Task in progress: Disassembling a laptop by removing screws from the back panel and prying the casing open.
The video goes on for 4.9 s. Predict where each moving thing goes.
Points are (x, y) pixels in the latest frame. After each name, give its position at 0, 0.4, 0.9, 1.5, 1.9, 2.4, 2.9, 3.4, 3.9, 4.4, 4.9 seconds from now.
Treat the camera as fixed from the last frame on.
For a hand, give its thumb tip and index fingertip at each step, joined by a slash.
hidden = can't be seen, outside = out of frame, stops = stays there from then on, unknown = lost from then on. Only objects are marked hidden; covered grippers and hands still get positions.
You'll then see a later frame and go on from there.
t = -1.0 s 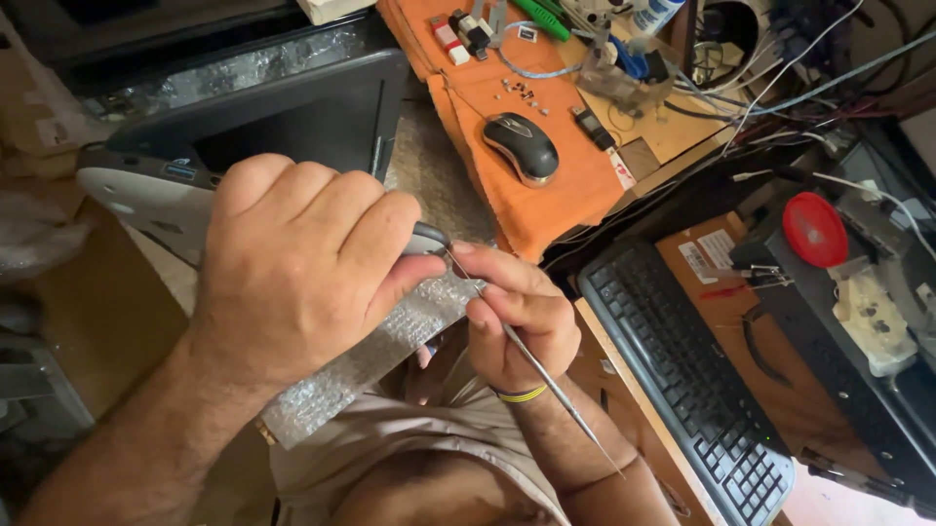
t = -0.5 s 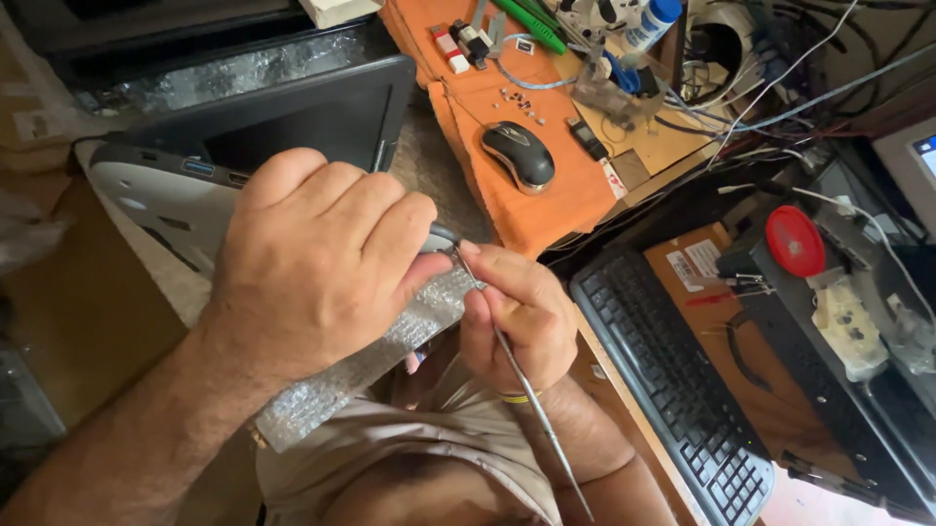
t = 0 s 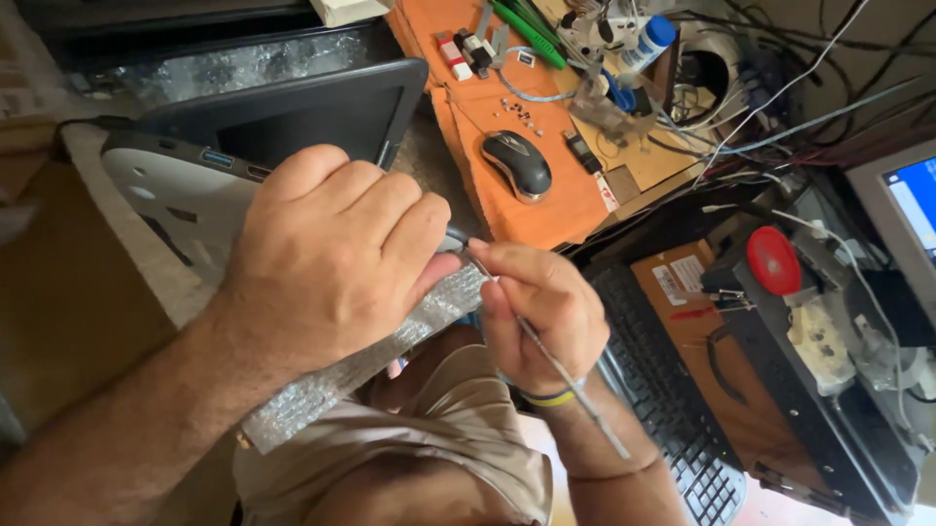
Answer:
grey and black laptop: (256, 158) (250, 162) (232, 166) (214, 185) (214, 192) (207, 195) (182, 220) (206, 219) (214, 212) (212, 216) (270, 215)
thin metal pry tool: (548, 355) (591, 356) (559, 350) (548, 362) (536, 376) (584, 358) (549, 366) (651, 217) (532, 403) (619, 270) (489, 402)
left hand: (477, 246)/(405, 245) (479, 251)/(403, 243) (431, 255)/(423, 177) (469, 247)/(378, 217) (464, 228)/(380, 228) (468, 223)/(388, 232) (410, 192)/(383, 239) (475, 253)/(397, 216) (461, 247)/(395, 224) (459, 252)/(393, 224) (483, 373)/(483, 374)
right hand: (492, 285)/(511, 295) (496, 272)/(503, 279) (481, 273)/(476, 248) (462, 264)/(469, 241) (459, 263)/(467, 243) (476, 250)/(482, 239) (471, 251)/(481, 244) (482, 212)/(484, 222) (456, 267)/(471, 248) (489, 231)/(487, 222) (460, 441)/(453, 439)

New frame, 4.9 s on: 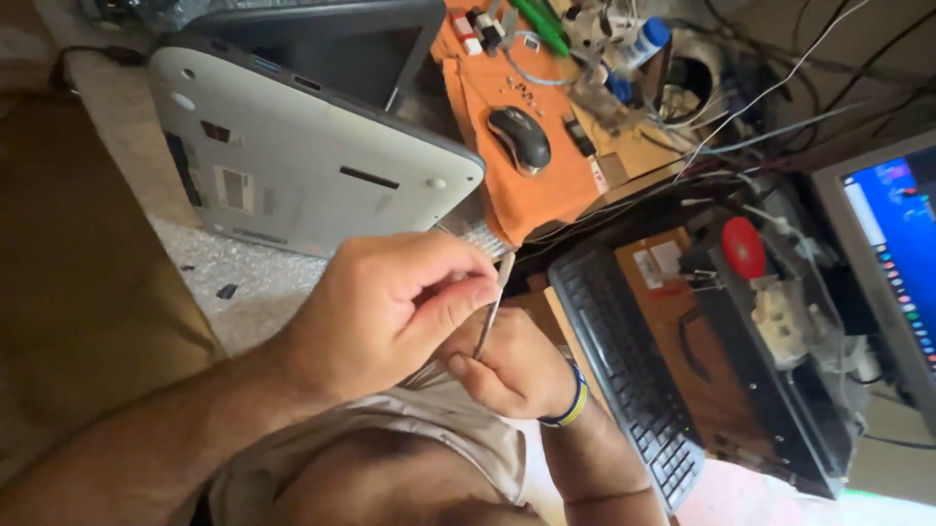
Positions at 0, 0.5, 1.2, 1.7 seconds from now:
grey and black laptop: (300, 124) (300, 124) (300, 124) (265, 72)
thin metal pry tool: (488, 321) (476, 320) (466, 252) (467, 220)
left hand: (489, 283)/(489, 285) (481, 276)/(476, 280) (482, 255)/(443, 281) (447, 187)/(421, 158)
right hand: (457, 360)/(447, 367) (455, 365)/(470, 375) (484, 270)/(480, 242) (477, 235)/(467, 220)

